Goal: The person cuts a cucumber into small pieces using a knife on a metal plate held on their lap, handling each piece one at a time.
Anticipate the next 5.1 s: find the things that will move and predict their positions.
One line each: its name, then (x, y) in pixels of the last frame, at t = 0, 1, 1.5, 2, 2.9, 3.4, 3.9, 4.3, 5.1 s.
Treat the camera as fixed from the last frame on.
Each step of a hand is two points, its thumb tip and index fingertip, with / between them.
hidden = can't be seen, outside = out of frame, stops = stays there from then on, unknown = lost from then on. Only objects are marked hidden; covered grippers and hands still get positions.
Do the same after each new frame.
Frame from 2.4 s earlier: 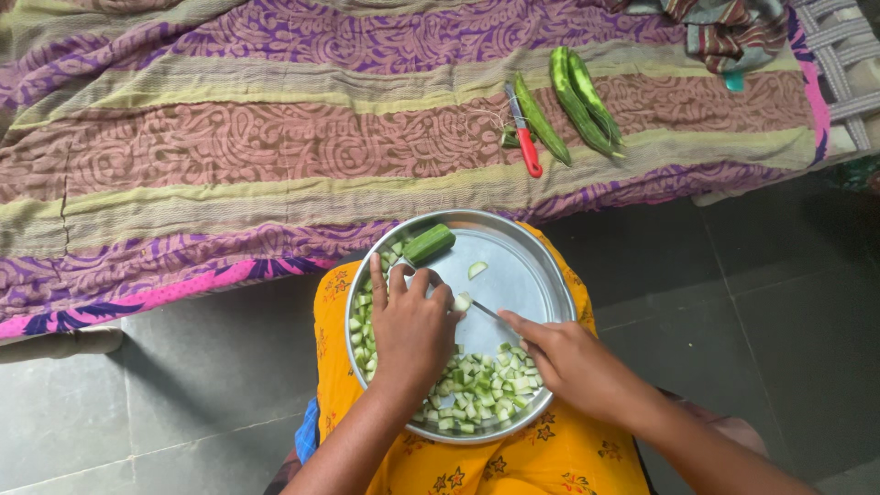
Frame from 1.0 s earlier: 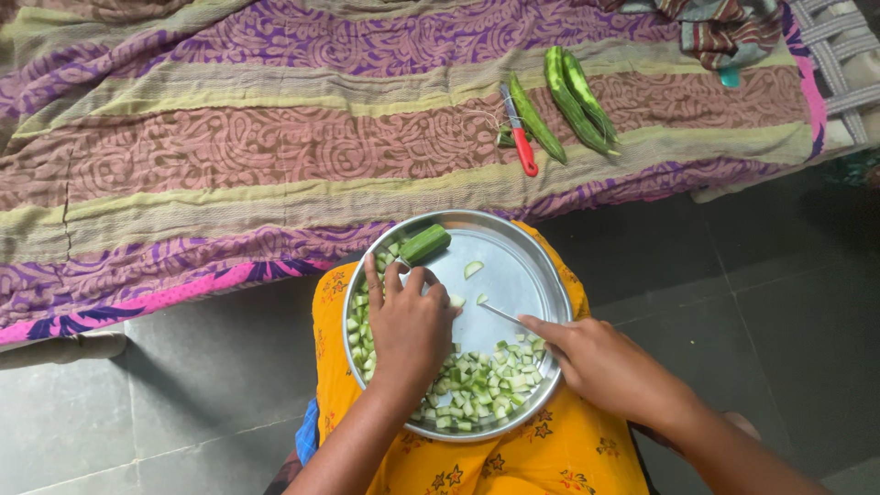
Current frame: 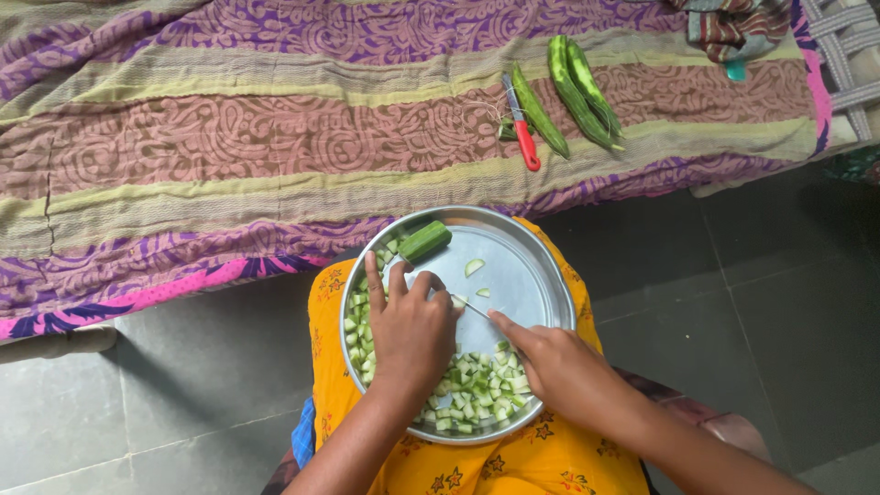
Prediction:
green-handled knife: (495, 323) (506, 320) (496, 326) (494, 323) (535, 284) (540, 279) (539, 274) (539, 271) (523, 298)
left hand: (458, 308)/(439, 301) (446, 305)/(439, 292) (448, 306)/(435, 295) (450, 305)/(435, 295) (463, 319)/(485, 284) (482, 348)/(514, 308) (536, 365)/(548, 333) (434, 322)/(448, 294) (448, 315)/(471, 283)
right hand: (528, 357)/(489, 308) (533, 346)/(498, 301) (518, 352)/(484, 306) (527, 352)/(491, 308) (544, 303)/(524, 267) (548, 296)/(529, 255) (549, 294)/(531, 254) (549, 291)/(532, 250) (538, 316)/(508, 283)

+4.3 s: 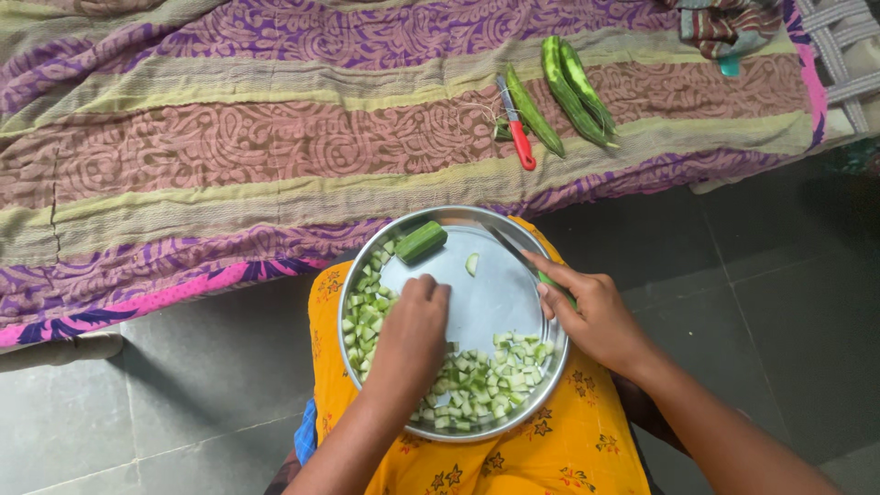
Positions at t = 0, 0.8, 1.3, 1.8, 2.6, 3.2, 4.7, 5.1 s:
green-handled knife: (532, 268) (517, 295) (523, 285) (507, 315) (506, 317) (524, 314) (538, 287) (535, 277)
half-moon cucumber slice: (472, 264) (469, 278) (466, 296) (460, 295) (460, 295) (461, 296) (475, 309) hidden
left hand: (429, 320)/(443, 293) (442, 313)/(465, 281) (461, 309)/(462, 296) (458, 307)/(445, 301) (457, 303)/(446, 302) (460, 305)/(447, 303) (466, 317)/(477, 304) (460, 331)/(484, 290)
right hand: (542, 288)/(525, 248) (533, 313)/(502, 280) (531, 302)/(508, 265) (527, 338)/(495, 294) (534, 345)/(500, 299) (547, 344)/(514, 297) (545, 306)/(525, 269) (542, 293)/(523, 259)

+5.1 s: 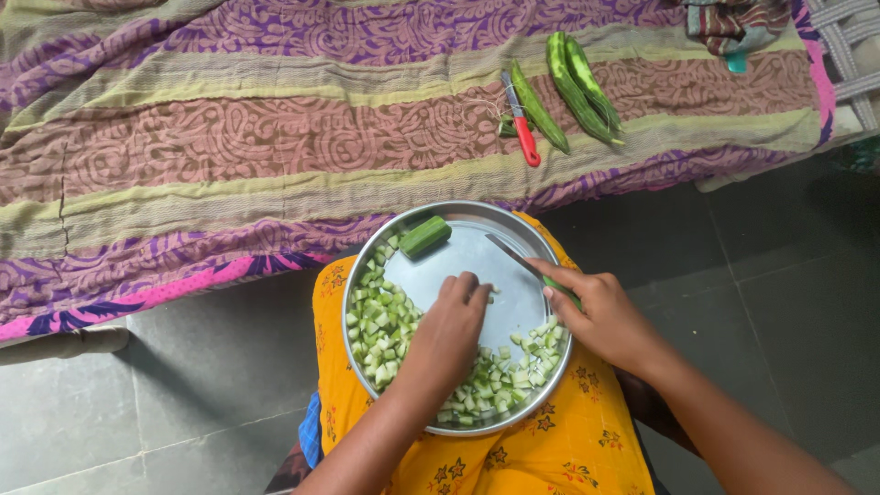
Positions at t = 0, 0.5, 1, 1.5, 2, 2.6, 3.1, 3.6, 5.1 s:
green-handled knife: (538, 274) (534, 275) (536, 273) (532, 273) (528, 278) (530, 280) (511, 296) (502, 299) (498, 294)
thick green cucumber chunk: (425, 235) (425, 235) (425, 235) (442, 257) (464, 266) (452, 287) (454, 278) stops
left hand: (462, 327)/(486, 287) (484, 349)/(518, 314) (475, 325)/(497, 294) (429, 271)/(422, 235) (446, 287)/(458, 239) (453, 309)/(453, 271) (459, 298)/(438, 276) (459, 299)/(438, 281) (462, 307)/(447, 279)
right hand: (545, 290)/(526, 256) (543, 292)/(523, 259) (545, 292)/(524, 255) (540, 291)/(519, 256) (539, 296)/(517, 260) (538, 296)/(517, 260) (525, 320)/(500, 278) (518, 330)/(493, 281) (514, 323)/(492, 278)

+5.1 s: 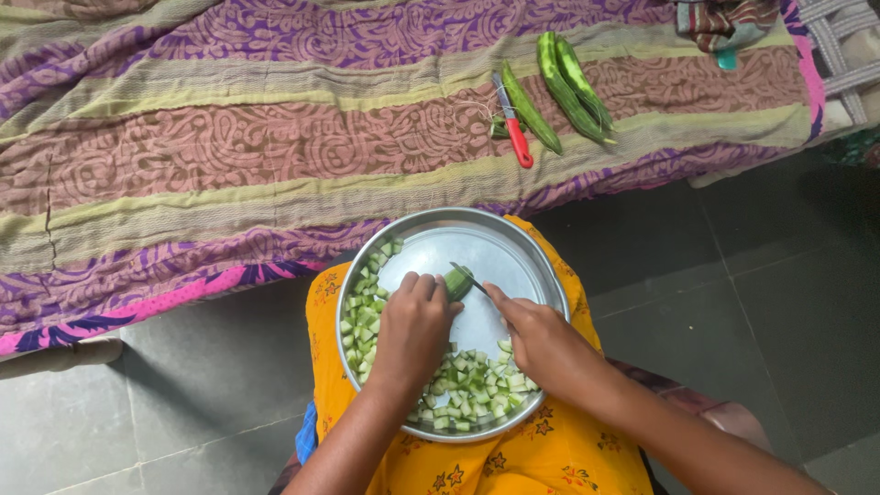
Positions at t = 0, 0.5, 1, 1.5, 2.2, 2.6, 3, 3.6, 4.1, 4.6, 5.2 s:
green-handled knife: (494, 297) (493, 297) (495, 296) (491, 292) (481, 291) (491, 301) (520, 336) (523, 232) (537, 250) (544, 240) (533, 242)
thick green cucumber chunk: (452, 286) (452, 285) (451, 285) (447, 285) (448, 286) (448, 285) (443, 278) (456, 288) (470, 292) stops
round cucumber slice: hidden hidden hidden hidden hidden hidden (448, 260) (448, 260) (503, 278) (505, 269) hidden
left hand: (457, 311)/(441, 283) (456, 309)/(442, 281) (460, 307)/(441, 297) (457, 310)/(438, 297) (456, 308)/(440, 297) (457, 304)/(439, 296) (454, 298)/(432, 292) (461, 304)/(446, 278) (467, 302)/(467, 287) (452, 281)/(481, 281) (457, 288)/(471, 284)
right hand: (510, 327)/(487, 281) (515, 330)/(488, 277) (509, 309)/(496, 292) (495, 300)/(501, 304) (479, 299)/(488, 301) (498, 314)/(503, 316) (541, 355)/(537, 347) (499, 264)/(510, 250) (499, 298)/(516, 270) (516, 275)/(530, 264) (505, 279)/(516, 256)

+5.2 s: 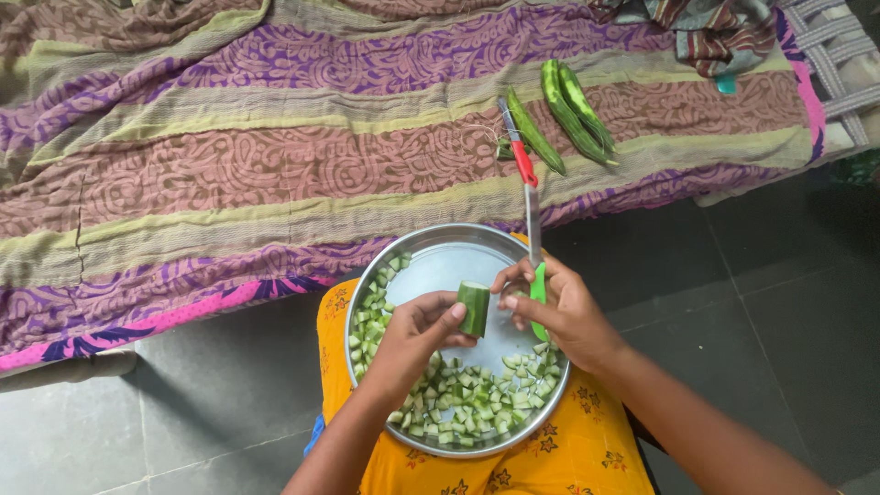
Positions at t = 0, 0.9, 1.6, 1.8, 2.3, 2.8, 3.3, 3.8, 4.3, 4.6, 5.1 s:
green-handled knife: (536, 263) (528, 278) (592, 230) (555, 246) (528, 264) (516, 280) (510, 287) (521, 309) (518, 337) (511, 340) (504, 333)
thick green cucumber chunk: (472, 309) (473, 306) (463, 298) (467, 299) (435, 287) (425, 285) (413, 283) stops
round cucumber slice: hidden hidden hidden (545, 284) (512, 298) (500, 309) (486, 312) (466, 314) stops
left hand: (462, 308)/(476, 304) (459, 301)/(481, 311) (442, 294)/(475, 298) (444, 293)/(477, 298) (440, 302)/(423, 275) (457, 315)/(453, 281) (487, 333)/(482, 302) (463, 337)/(456, 303) (468, 334)/(454, 311) stops
right hand: (509, 299)/(519, 277) (498, 315)/(501, 300) (556, 250)/(582, 244) (534, 262)/(546, 257) (525, 299)/(515, 270) (510, 292)/(499, 289) (506, 288)/(490, 298) (528, 328)/(512, 293) (521, 349)/(501, 320) (516, 353)/(495, 324) (510, 355)/(490, 322)

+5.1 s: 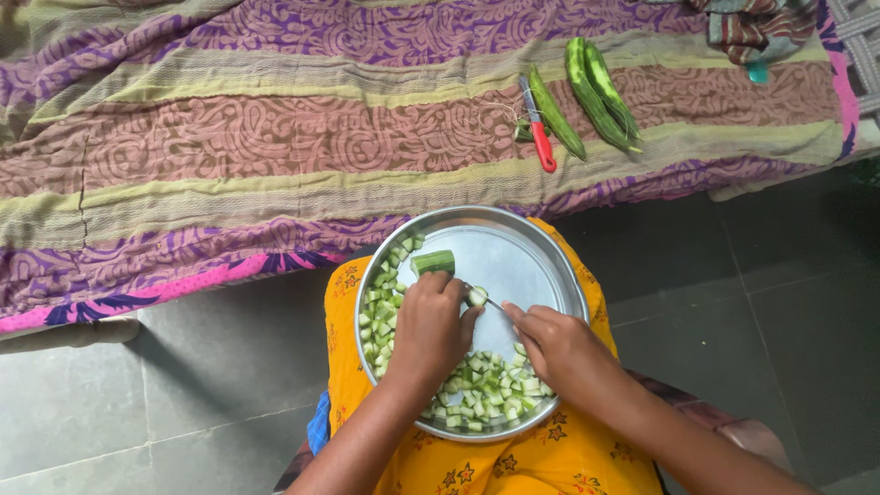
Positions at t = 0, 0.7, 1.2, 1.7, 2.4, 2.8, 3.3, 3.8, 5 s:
green-handled knife: (516, 316) (516, 315) (514, 316) (548, 320) (543, 305) (548, 319) (532, 303) (519, 319) (548, 321)
right hand: (521, 339)/(502, 305) (524, 341)/(506, 305) (526, 342)/(504, 306) (562, 330)/(541, 309) (548, 317)/(531, 291) (556, 324)/(530, 307) (539, 317)/(527, 298) (531, 336)/(507, 307) (560, 330)/(534, 306)

